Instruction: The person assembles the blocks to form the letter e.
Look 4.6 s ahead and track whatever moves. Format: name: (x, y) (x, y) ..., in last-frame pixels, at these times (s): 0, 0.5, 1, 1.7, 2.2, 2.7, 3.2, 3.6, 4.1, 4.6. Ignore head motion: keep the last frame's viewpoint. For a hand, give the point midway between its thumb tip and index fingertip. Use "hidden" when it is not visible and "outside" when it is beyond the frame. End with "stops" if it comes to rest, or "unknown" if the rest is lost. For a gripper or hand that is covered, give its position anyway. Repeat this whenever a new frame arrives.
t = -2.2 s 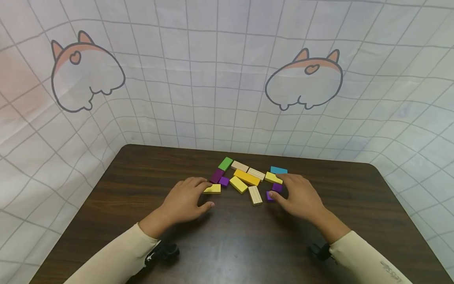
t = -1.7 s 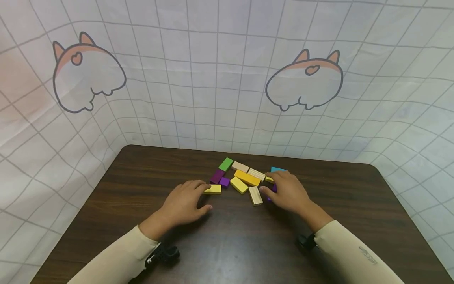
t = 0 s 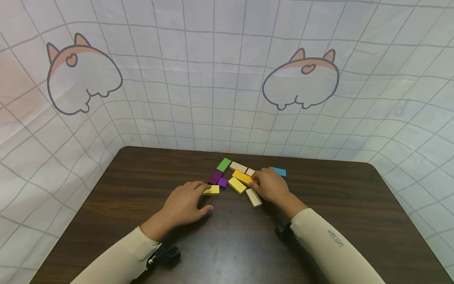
long orange-yellow block: (243, 177) (244, 179) (246, 179) (246, 197) (242, 210) (239, 218) stops
left hand: (212, 195) (213, 195) (213, 195) (216, 198) (219, 203) (223, 210) (230, 213) stops
right hand: (249, 181) (252, 186) (256, 185) (253, 197) (250, 210) (246, 217) (248, 216) (249, 212) (259, 195) (253, 199)

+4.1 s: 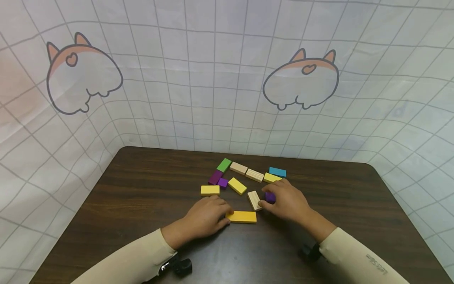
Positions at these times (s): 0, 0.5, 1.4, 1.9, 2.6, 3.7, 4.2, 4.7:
plain wooden block: (255, 200) (255, 198) (252, 199) (254, 199) (270, 212) (266, 219) stops
right hand: (259, 195) (253, 199) (254, 198) (254, 196) (268, 209) (264, 216) stops

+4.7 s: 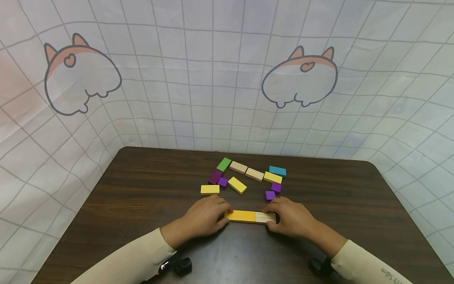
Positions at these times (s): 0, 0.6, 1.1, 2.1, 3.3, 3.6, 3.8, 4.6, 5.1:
blue block: (277, 170) (277, 170) (277, 170) (277, 171) (279, 168) (278, 172) (275, 180) (269, 197) (266, 201)
small purple cube: (270, 196) (270, 196) (274, 195) (283, 196) stops
right hand: (263, 215) (267, 196) (270, 194) (280, 174) (282, 169) (281, 175) (278, 182) (272, 199) (269, 198)

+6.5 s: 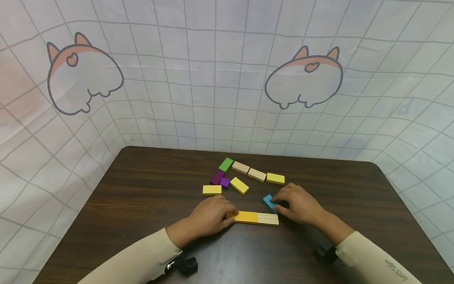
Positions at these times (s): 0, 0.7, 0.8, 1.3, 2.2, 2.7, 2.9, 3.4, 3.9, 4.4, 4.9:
short yellow block: (275, 178) (275, 178) (275, 178) (275, 178) (275, 176) (262, 187) (258, 191) stops
right hand: (270, 203) (270, 202) (271, 198) (275, 178) (278, 176) (265, 186) (261, 189) (254, 190) stops

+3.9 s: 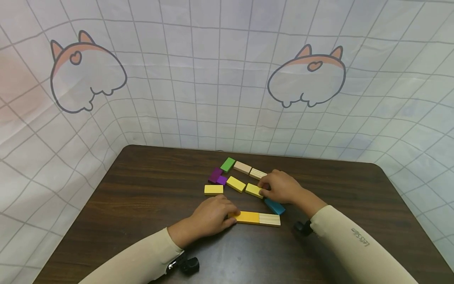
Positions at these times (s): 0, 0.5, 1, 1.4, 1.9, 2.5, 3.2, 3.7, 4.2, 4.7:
right hand: (257, 189) (259, 190) (259, 190) (262, 192) (263, 191) (258, 189) (260, 187) (261, 201) (262, 214) (247, 185)

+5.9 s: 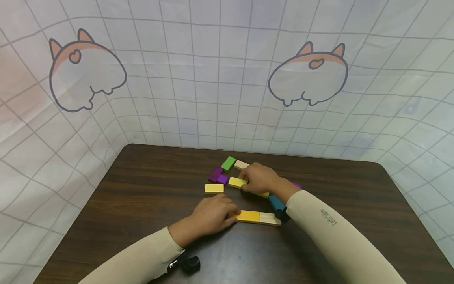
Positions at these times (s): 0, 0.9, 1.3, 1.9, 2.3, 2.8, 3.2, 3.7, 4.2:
left hand: (237, 214) (238, 214) (238, 213) (238, 213) (238, 213) (238, 213) (238, 214) (233, 201) (214, 190)
right hand: (239, 183) (241, 183) (242, 182) (253, 183) (259, 204) (260, 221) stops

